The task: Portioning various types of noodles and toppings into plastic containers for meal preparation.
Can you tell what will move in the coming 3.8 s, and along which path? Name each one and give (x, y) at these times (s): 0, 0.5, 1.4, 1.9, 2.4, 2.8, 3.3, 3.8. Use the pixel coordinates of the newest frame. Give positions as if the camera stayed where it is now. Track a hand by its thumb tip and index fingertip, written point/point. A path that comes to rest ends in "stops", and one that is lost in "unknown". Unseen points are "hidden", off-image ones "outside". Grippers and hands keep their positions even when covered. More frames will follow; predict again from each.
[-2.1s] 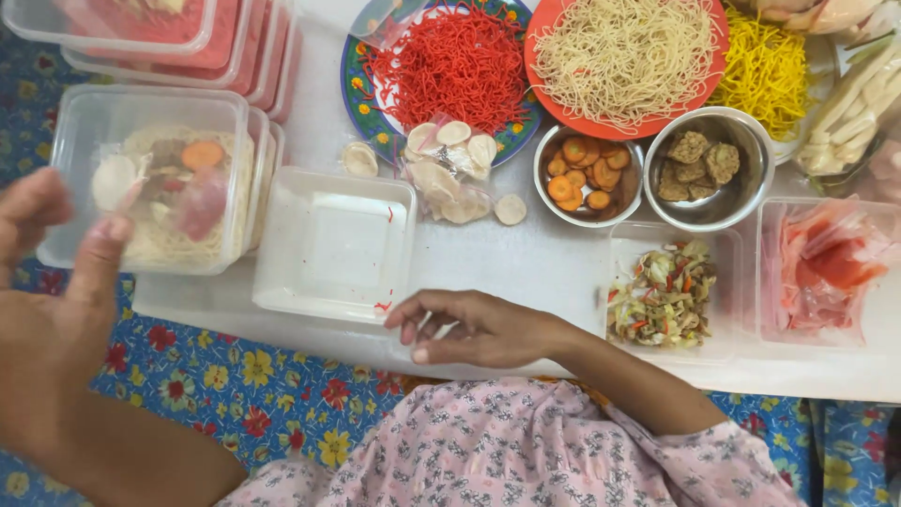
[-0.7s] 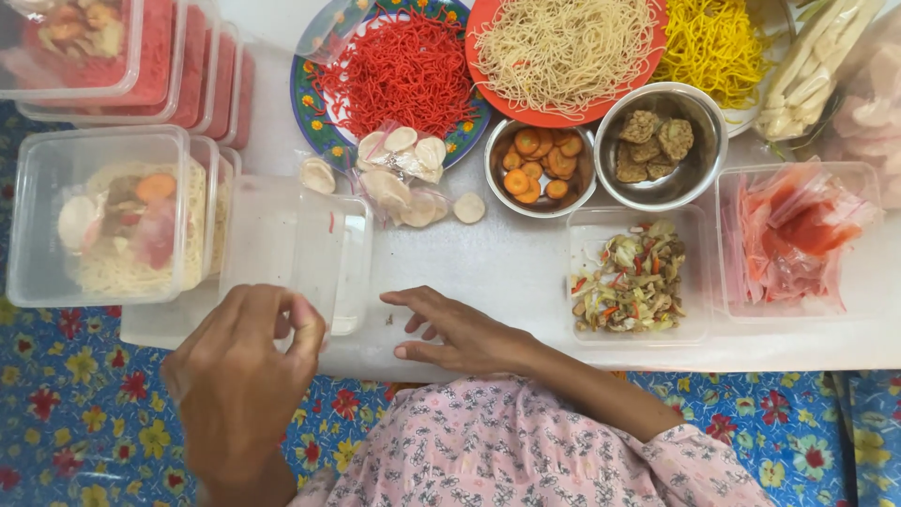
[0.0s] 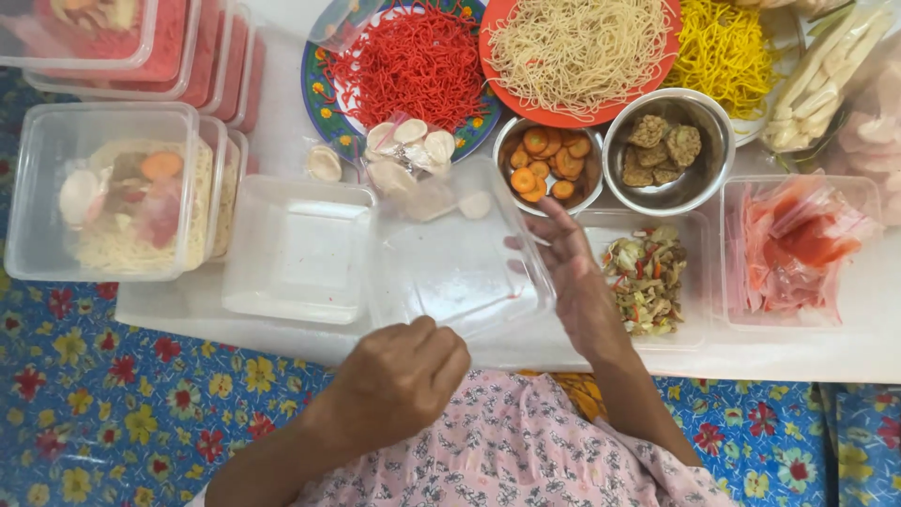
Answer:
clear plastic container: (458, 253) (492, 282) stops
small bag of white crackers: (411, 192) (411, 192) (411, 192) (411, 192) (411, 192) (409, 212) (405, 219) (418, 205)
left hand: (445, 335)/(447, 366) (454, 352)/(461, 358) (422, 291)/(419, 270) (410, 177)/(394, 162) (437, 155)/(421, 136) (427, 162)/(411, 144) (423, 165)/(404, 151) (479, 128)/(473, 111)
right hand: (578, 260)/(538, 203) (551, 283)/(554, 246) (547, 288)/(540, 260) (542, 288)/(542, 262) (543, 289)/(545, 257) (539, 290)/(538, 263) (533, 294)/(532, 264) (594, 242)/(590, 209)

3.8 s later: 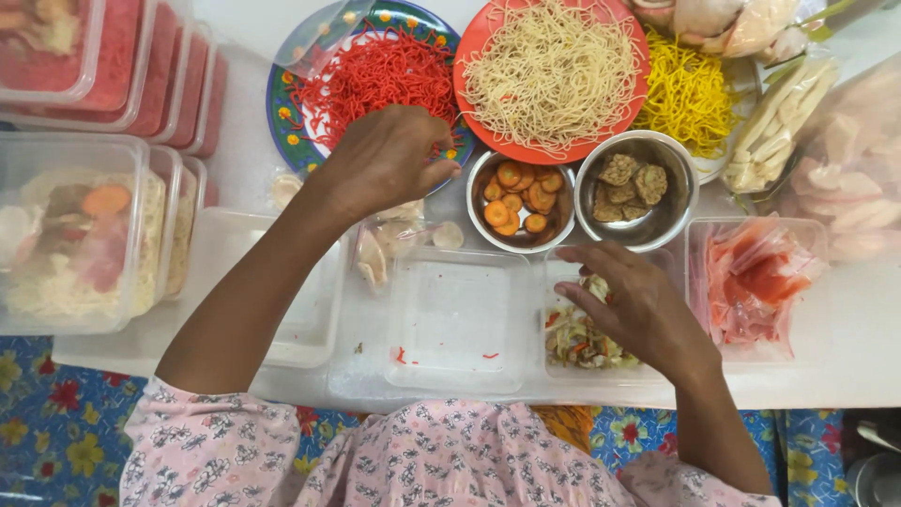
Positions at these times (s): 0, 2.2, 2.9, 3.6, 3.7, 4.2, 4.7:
handful of yellow noodles: hidden hidden hidden (733, 89) (749, 73) (728, 94) (767, 67)
left hand: (450, 171)/(445, 153) outside (694, 93)/(723, 62) (712, 102)/(737, 81) (712, 101)/(747, 54) (682, 103)/(740, 64) (727, 99)/(768, 51)
right hand: (564, 291)/(560, 258) (731, 65)/(738, 38) (721, 114)/(724, 76) (724, 102)/(751, 74) (730, 103)/(765, 49) (720, 112)/(731, 68) (701, 121)/(745, 58)

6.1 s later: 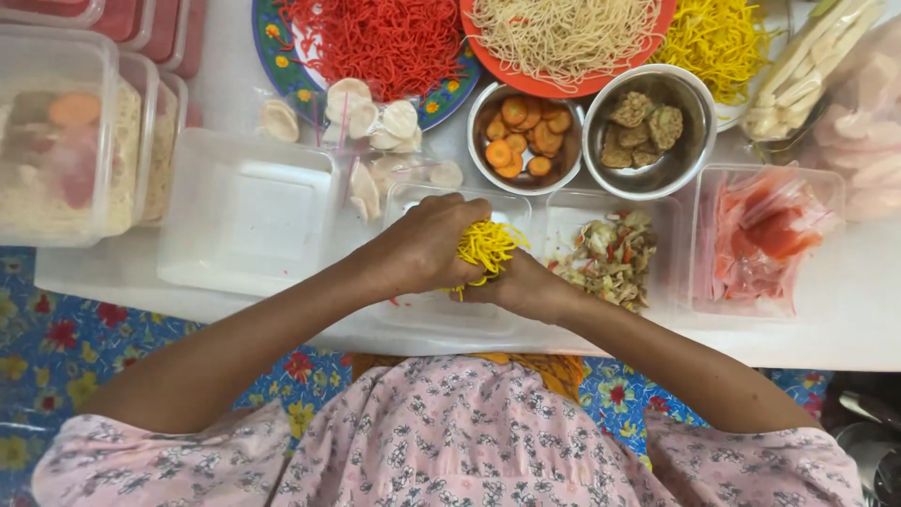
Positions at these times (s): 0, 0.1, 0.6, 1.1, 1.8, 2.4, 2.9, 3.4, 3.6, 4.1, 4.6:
handful of yellow noodles: (483, 249) (472, 246) (447, 256) (454, 245) (446, 243) (453, 239) (443, 243) stops
left hand: (475, 272)/(491, 226) (464, 271)/(472, 226) (435, 265)/(435, 228) (426, 238)/(430, 219) (425, 228)/(433, 205) (428, 251)/(444, 242) (394, 146)/(392, 149) unknown
right hand: (462, 291)/(449, 256) (462, 294)/(454, 238) (475, 254)/(476, 229) (497, 234)/(498, 221) (491, 246)/(479, 223) (465, 272)/(463, 254) (467, 263)/(464, 246) (473, 267)/(466, 248) (474, 265)/(468, 247) (467, 265)/(463, 252) (534, 228)/(537, 207)

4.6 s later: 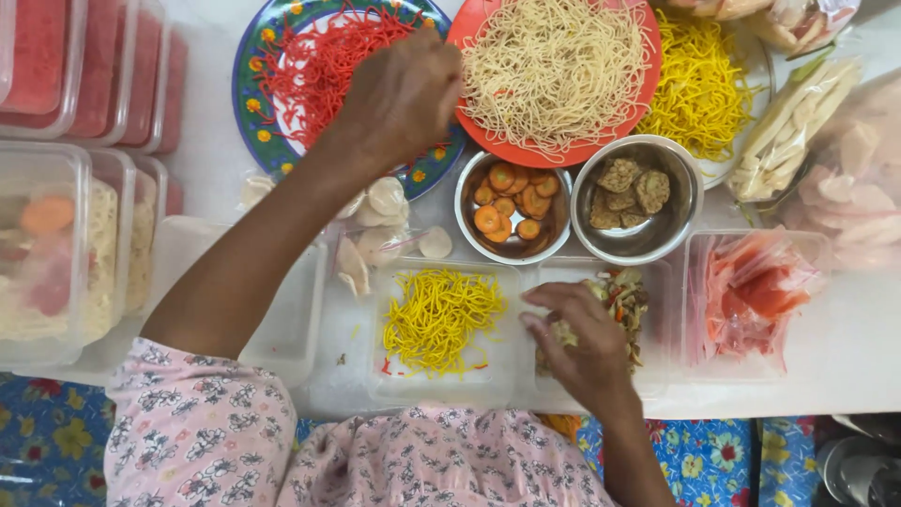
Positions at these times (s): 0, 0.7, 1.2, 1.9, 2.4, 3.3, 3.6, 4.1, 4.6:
blue floral plate of red noodles: (348, 92) (348, 92) (348, 92) (355, 96) (338, 93) (322, 96) stops
red plate of pale noodles: (555, 70) (555, 70) (555, 70) (555, 70) (555, 70) (531, 59) (527, 66) (482, 53) (354, 9)
steel bowl of brown meatball pieces: (636, 200) (639, 201) (638, 201) (637, 204) (637, 205) (627, 206) (630, 203) (666, 188) (646, 265)
left hand: (453, 80)/(442, 80) (461, 228)/(475, 228) (261, 39)/(265, 12) (292, 39)/(284, 9) (268, 39)/(247, 30) outside (487, 7)/(467, 7) outside/(415, 2) outside
right hand: (526, 320)/(528, 300) (690, 225)/(717, 191) (685, 200)/(702, 177) (686, 202)/(699, 185) (687, 201)/(700, 188) (675, 195)/(693, 207) (679, 194)/(678, 199) (718, 188)/(706, 188) (695, 267)/(687, 254)

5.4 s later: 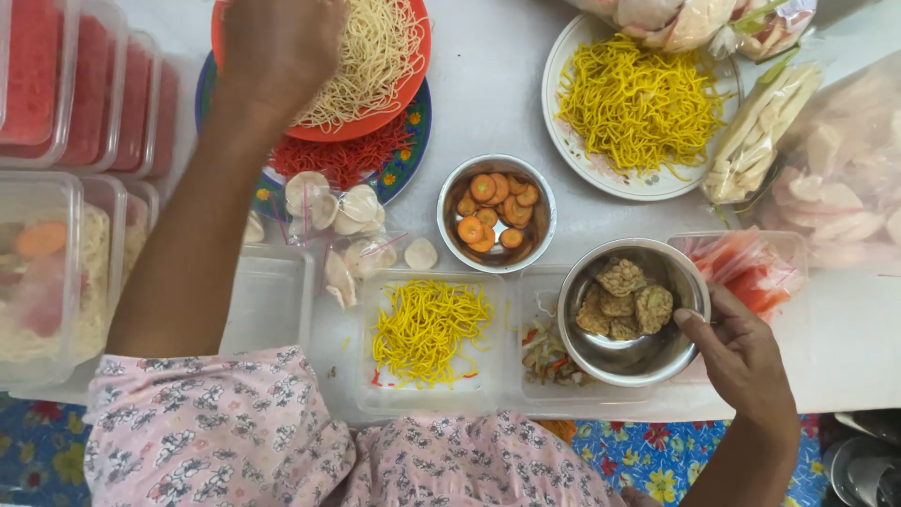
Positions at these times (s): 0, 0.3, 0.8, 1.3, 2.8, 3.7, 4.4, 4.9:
small steel bowl: (496, 214) (499, 211) (505, 207) (516, 187) (625, 282) (588, 237) outside (860, 347)
carrot slices: (494, 211) (498, 208) (501, 204) (505, 185) (590, 262) (566, 307) stops
steel bowl of brown meatball pieces: (633, 313) (661, 319) (701, 323) (756, 329) (813, 336) (761, 325) (847, 444) outside
left hand: outside/(318, 18) (495, 164)/(503, 154) (494, 164)/(502, 161) (493, 144)/(499, 141) (590, 265)/(659, 238) (533, 224)/(566, 179) (883, 277)/outside (847, 312)/(865, 323)
right hand: (682, 312)/(669, 295) (712, 325)/(704, 301) (753, 333)/(747, 314) (811, 350)/(809, 330) (867, 369)/(874, 349) (821, 349)/(823, 326) unknown

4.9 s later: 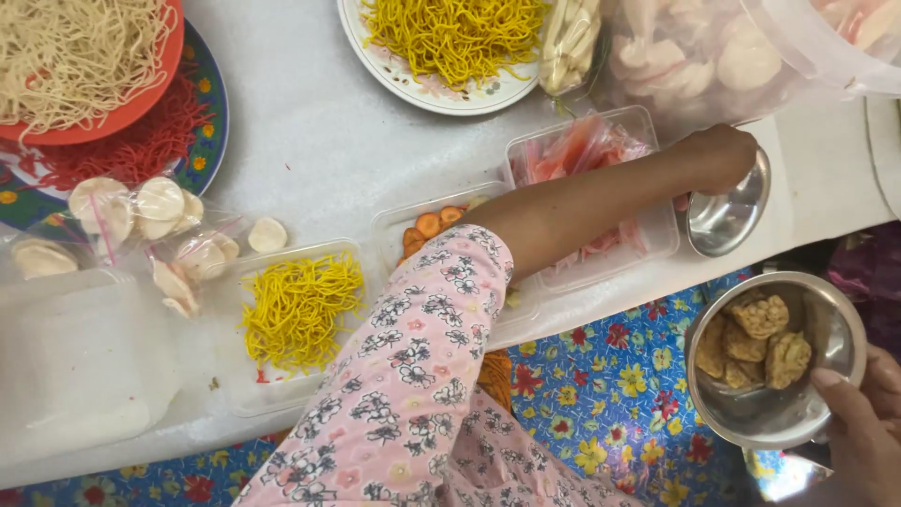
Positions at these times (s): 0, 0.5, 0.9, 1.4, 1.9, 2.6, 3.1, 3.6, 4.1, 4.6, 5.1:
red plate of pale noodles: (59, 37) (59, 37) (59, 37) (59, 37) (59, 37) (58, 8) outside (232, 37) stops
white plate of yellow noodles: (450, 20) (450, 20) (446, 5) (407, 13) (372, 12) (372, 12) (372, 12) (372, 12) (372, 12) (372, 12) (411, 15)
small steel bowl: (728, 201) (700, 187) stops
steel bowl of brown meatball pieces: (776, 361) (715, 325) (623, 301) (587, 285) (562, 271) (537, 269) (524, 267) (503, 261) (453, 237) (459, 267) (522, 283)
left hand: (709, 170)/(730, 176) (397, 36)/(385, 18) (359, 27)/(354, 20) (318, 29)/(317, 25) (263, 76)/(258, 74) outside outside (104, 33)/(101, 41) (124, 49)/(98, 51) (196, 85)/(196, 87) (403, 120)/(397, 97)
right hand: (824, 375)/(833, 344) (765, 325)/(763, 290) (670, 294)/(662, 259) (633, 280)/(623, 243) (608, 265)/(592, 237) (578, 262)/(566, 225) (565, 259)/(553, 220) (546, 253)/(534, 207) (497, 230)/(484, 199) (500, 254)/(485, 237) (564, 276)/(550, 241)

